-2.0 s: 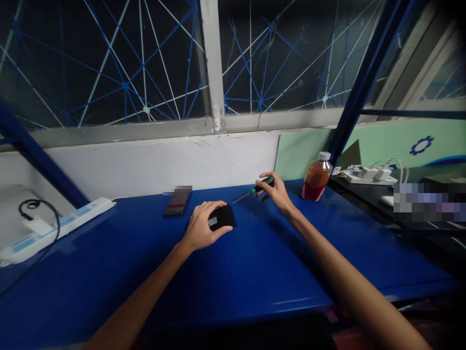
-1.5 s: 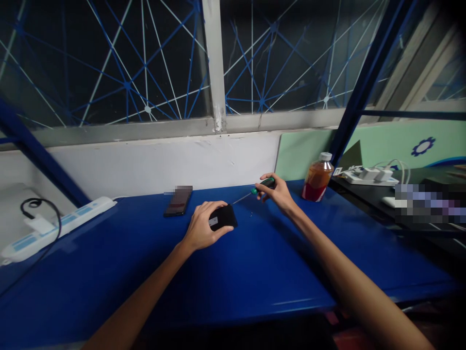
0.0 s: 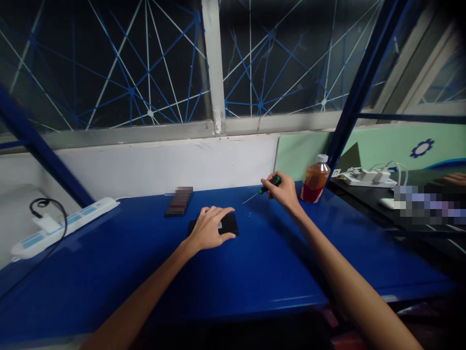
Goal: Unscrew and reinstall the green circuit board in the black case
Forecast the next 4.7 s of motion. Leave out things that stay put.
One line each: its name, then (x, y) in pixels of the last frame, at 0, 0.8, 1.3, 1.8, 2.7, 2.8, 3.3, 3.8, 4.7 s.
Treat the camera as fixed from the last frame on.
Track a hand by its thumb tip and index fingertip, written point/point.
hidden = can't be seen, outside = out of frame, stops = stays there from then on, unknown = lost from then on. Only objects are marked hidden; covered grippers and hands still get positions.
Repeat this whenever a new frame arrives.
left hand: (235, 235)/(235, 212) (206, 193)/(197, 182) (191, 194)/(182, 190) (220, 204)/(214, 191) (242, 228)/(240, 214) (241, 225)/(241, 214) (236, 220)/(238, 222) (238, 222)/(238, 222) (240, 224)/(240, 212)

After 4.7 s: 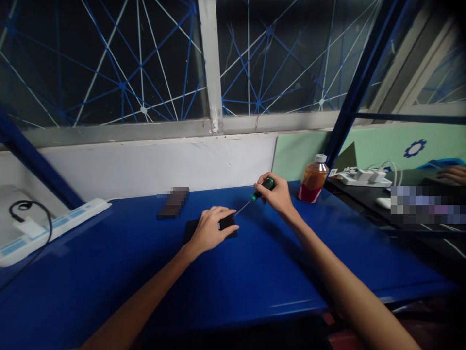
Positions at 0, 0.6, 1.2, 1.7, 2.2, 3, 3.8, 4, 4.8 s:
black rectangular case: (211, 229) (212, 229) (216, 209) stops
left hand: (238, 226)/(237, 214) (238, 235)/(235, 212) (229, 216)/(225, 196) stops
right hand: (257, 186)/(260, 186) (260, 184)/(263, 184) (264, 177)/(268, 179) (259, 179)/(265, 180) (261, 178)/(263, 178) (263, 181)/(264, 170) (262, 181)/(264, 171) stops

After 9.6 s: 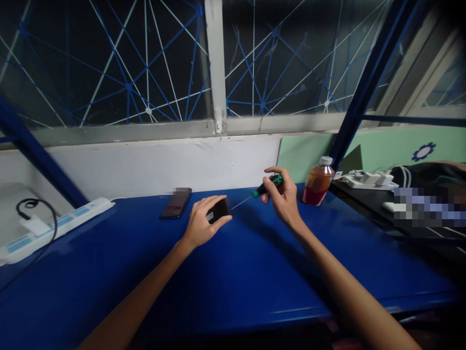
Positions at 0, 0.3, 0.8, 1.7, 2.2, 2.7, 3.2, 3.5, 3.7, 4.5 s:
black rectangular case: (217, 211) (218, 211) (217, 211) (217, 210) (217, 211) (217, 211) (217, 210) (216, 210) (216, 210) (214, 230)
left hand: (230, 216)/(227, 198) (231, 215)/(228, 198) (230, 216)/(228, 198) (230, 215)/(228, 198) (230, 215)/(228, 198) (230, 216)/(228, 199) (229, 215)/(227, 199) (229, 214)/(226, 198) (229, 215)/(226, 198) (239, 241)/(241, 217)
right hand: (265, 181)/(267, 173) (262, 181)/(267, 173) (263, 181)/(267, 173) (261, 181)/(266, 174) (265, 179)/(267, 172) (261, 182)/(266, 171) (256, 185)/(265, 175) (256, 186)/(267, 176) (255, 187)/(266, 177) (266, 190)/(267, 179)

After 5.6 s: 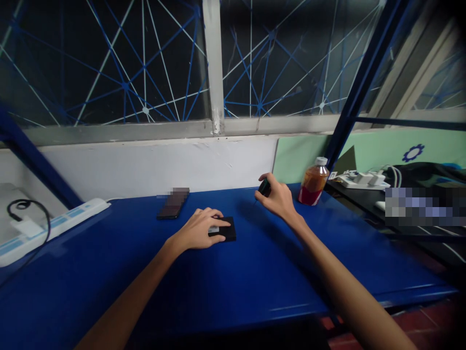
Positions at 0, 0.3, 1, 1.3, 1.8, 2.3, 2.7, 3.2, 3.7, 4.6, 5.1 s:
left hand: (225, 237)/(232, 227) (226, 236)/(233, 225) (227, 222)/(228, 213) (229, 227)/(234, 215) (232, 232)/(235, 215) (222, 220)/(220, 210) (219, 219)/(220, 208) (218, 216)/(216, 214) (222, 218)/(220, 211) (232, 225)/(233, 223) (231, 222)/(233, 224)

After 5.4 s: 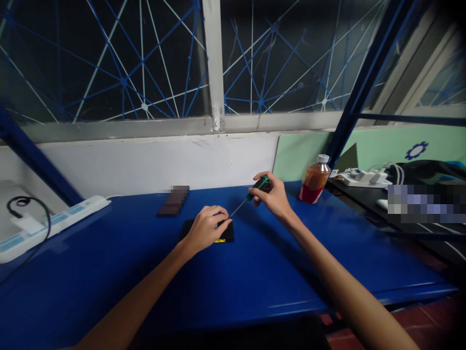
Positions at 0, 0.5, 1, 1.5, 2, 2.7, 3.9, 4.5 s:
black rectangular case: (209, 231) (208, 231) (209, 231) (208, 232) (209, 231) (210, 229) (218, 215) (218, 215)
green and black screwdriver: (254, 192) (253, 192) (252, 192) (250, 194) (250, 194) (257, 189) (260, 184) (258, 184)
left hand: (230, 219)/(231, 222) (230, 219)/(231, 222) (228, 219)/(229, 222) (228, 218)/(228, 223) (229, 219)/(228, 220) (235, 245)/(236, 210) (232, 225)/(228, 194) (232, 226)/(228, 196)
right hand: (251, 189)/(256, 180) (249, 190)/(254, 181) (249, 191)/(253, 182) (246, 194)/(251, 182) (246, 194)/(251, 182) (254, 187)/(259, 176) (255, 181)/(265, 173) (261, 178)/(263, 170)

